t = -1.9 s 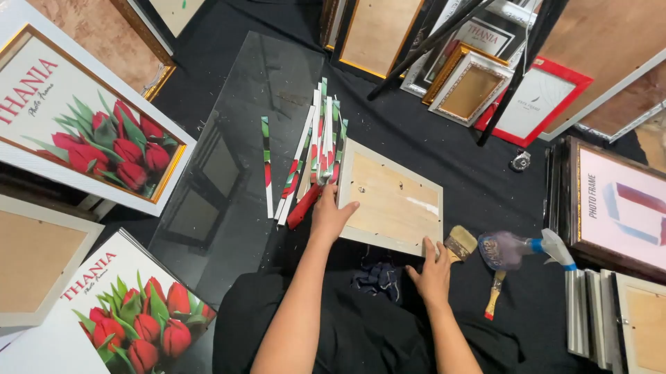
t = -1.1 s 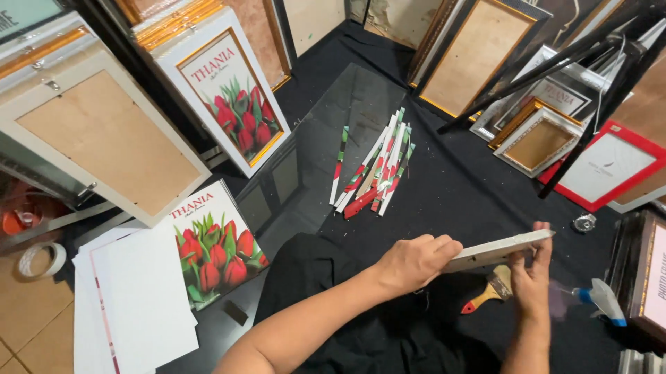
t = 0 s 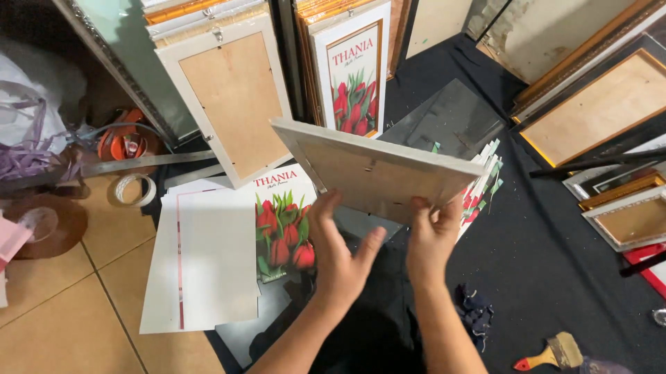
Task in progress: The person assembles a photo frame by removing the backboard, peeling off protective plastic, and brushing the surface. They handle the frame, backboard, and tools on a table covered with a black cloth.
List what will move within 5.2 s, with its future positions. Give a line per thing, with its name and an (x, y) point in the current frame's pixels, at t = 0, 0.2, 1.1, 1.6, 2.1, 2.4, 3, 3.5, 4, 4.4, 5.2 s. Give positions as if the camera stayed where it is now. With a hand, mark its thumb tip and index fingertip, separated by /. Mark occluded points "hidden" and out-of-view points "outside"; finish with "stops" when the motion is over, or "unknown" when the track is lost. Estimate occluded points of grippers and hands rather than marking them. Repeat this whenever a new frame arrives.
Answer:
white photo frame with gold trim and tulip print: (377, 172) (316, 163) (250, 135) (234, 135) (218, 115) (216, 114) (241, 134) stops
left hand: (382, 228)/(339, 193) (417, 225)/(347, 188) (222, 132)/(198, 111) (222, 118)/(195, 95) (192, 100)/(173, 91) (190, 101)/(155, 85) (494, 231)/(487, 207) (452, 259)/(446, 246) (446, 262)/(440, 249) (439, 260)/(430, 250) (452, 265)/(444, 258)
right hand: (413, 189)/(432, 176) (358, 209)/(368, 207) (304, 115)/(319, 85) (290, 116)/(302, 85) (321, 163)/(324, 144) (331, 202)/(330, 190) (438, 248)/(435, 242) outside outside outside outside

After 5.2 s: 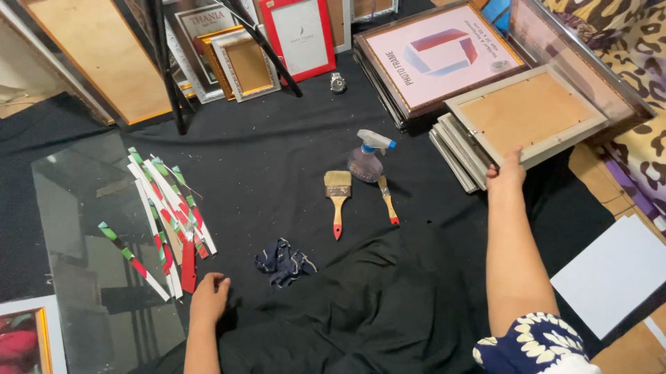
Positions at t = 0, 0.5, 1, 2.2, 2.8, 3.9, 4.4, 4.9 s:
beige photo frame with wooden backboard: (526, 116) (481, 115) (252, 250) (230, 230) (256, 227) (235, 222) (243, 218) (248, 214)
dark navy rag: (285, 263) (285, 263) hidden hidden hidden hidden (314, 238) (313, 241)
left hand: (226, 279)/(223, 277) (231, 275)/(227, 273) (183, 253)/(223, 237) (186, 244)/(225, 241) (237, 261)/(236, 261) (237, 254)/(231, 255) (246, 254)/(229, 251) (256, 266)/(227, 251)
right hand: (520, 144)/(505, 156) (500, 166)/(492, 177) (332, 238)/(329, 238) (306, 197)/(294, 201) (327, 183)/(307, 185) (322, 235)/(320, 224) (319, 240)/(320, 227) (327, 232)/(327, 219)

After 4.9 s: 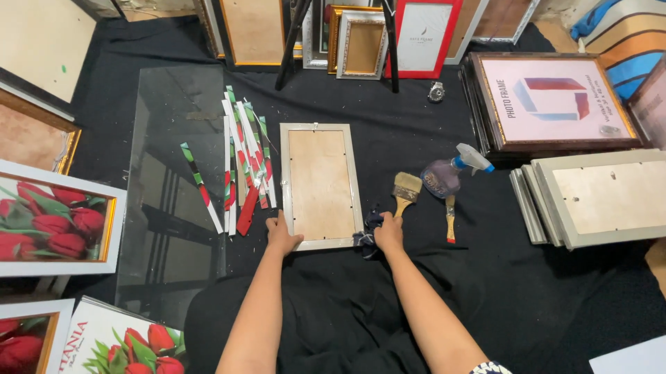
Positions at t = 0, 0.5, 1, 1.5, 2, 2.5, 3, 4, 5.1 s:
red utility knife: (248, 209) (248, 209) (242, 204) (267, 213) (272, 210) (267, 206) (345, 221) (348, 217) (336, 227)
dark navy rag: (368, 233) (380, 211) (382, 200) (382, 210) (377, 221) (402, 202) stops
left hand: (303, 236)/(280, 212) (273, 221)/(263, 206) (253, 228)/(255, 222) (301, 253)/(277, 225) (293, 251)/(275, 228) (278, 231)/(276, 219) (351, 247)/(344, 223) (339, 244)/(340, 238) (312, 263)/(304, 227)
right hand: (379, 229)/(382, 217) (395, 214)/(390, 197) (398, 199)/(389, 184) (364, 231)/(364, 207) (363, 237)/(359, 228) (389, 217)/(395, 196) (351, 207)/(340, 210) (352, 209)/(351, 204) (337, 229)/(338, 223)

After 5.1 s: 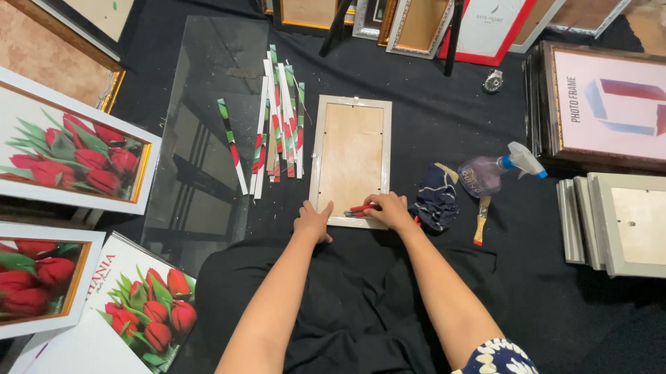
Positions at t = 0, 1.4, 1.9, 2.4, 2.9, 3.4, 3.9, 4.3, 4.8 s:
left hand: (332, 241)/(330, 203) (324, 226)/(330, 203) (350, 213)/(348, 214) (348, 211)/(347, 207) stops
right hand: (364, 211)/(365, 206) (366, 227)/(365, 213) (368, 214)/(380, 200) (364, 212)/(379, 198) stops

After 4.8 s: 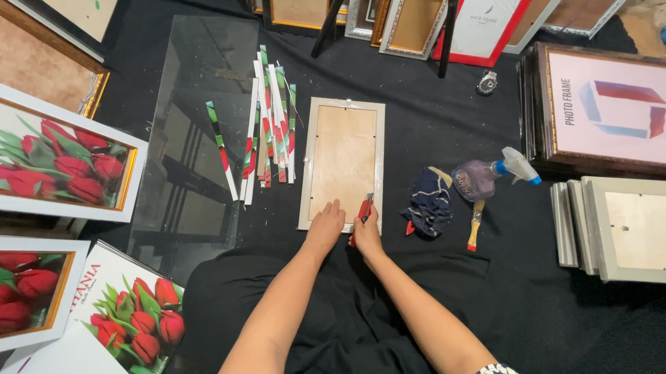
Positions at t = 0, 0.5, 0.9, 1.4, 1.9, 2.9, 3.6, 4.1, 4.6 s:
red utility knife: (364, 212) (364, 214) (383, 214) (377, 207) (369, 151) (384, 151) (376, 139) (359, 121) (357, 115)
left hand: (340, 217)/(340, 213) (342, 217)/(341, 214) (339, 218)/(340, 213) (341, 232)/(341, 204) (343, 223)/(322, 181) stops
right hand: (357, 217)/(371, 205) (362, 212)/(373, 206) (383, 206)/(379, 209) (375, 201)/(379, 196) (359, 160)/(374, 147) (383, 145)/(382, 148) (372, 145)/(381, 136) (362, 129)/(366, 118) (361, 125)/(366, 113)

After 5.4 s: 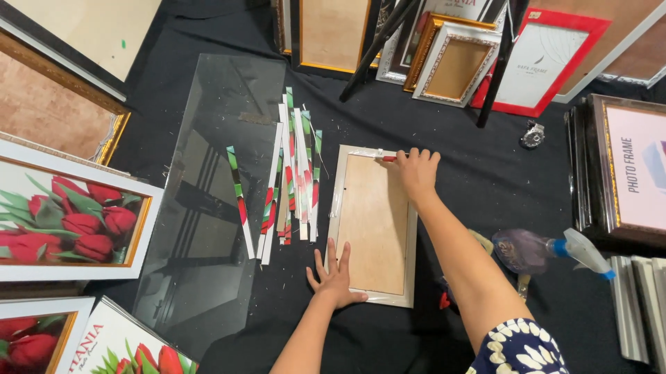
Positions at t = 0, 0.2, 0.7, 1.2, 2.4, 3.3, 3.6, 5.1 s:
red utility knife: (392, 159) (395, 152) (393, 164) (364, 195) hidden (367, 255) (355, 270) (358, 265)
left hand: (367, 298)/(347, 244) (365, 298)/(346, 244) (365, 298)/(347, 243) (368, 298)/(347, 244) (368, 298)/(346, 243) (355, 279)/(343, 242) (342, 271)/(325, 246) (341, 273)/(327, 252)
right hand: (399, 160)/(407, 161) (400, 149)/(404, 151) (401, 170)/(400, 162) (367, 205)/(365, 188) (345, 194)/(346, 190) (370, 268)/(370, 255) (361, 280)/(358, 265) (367, 277)/(361, 262)

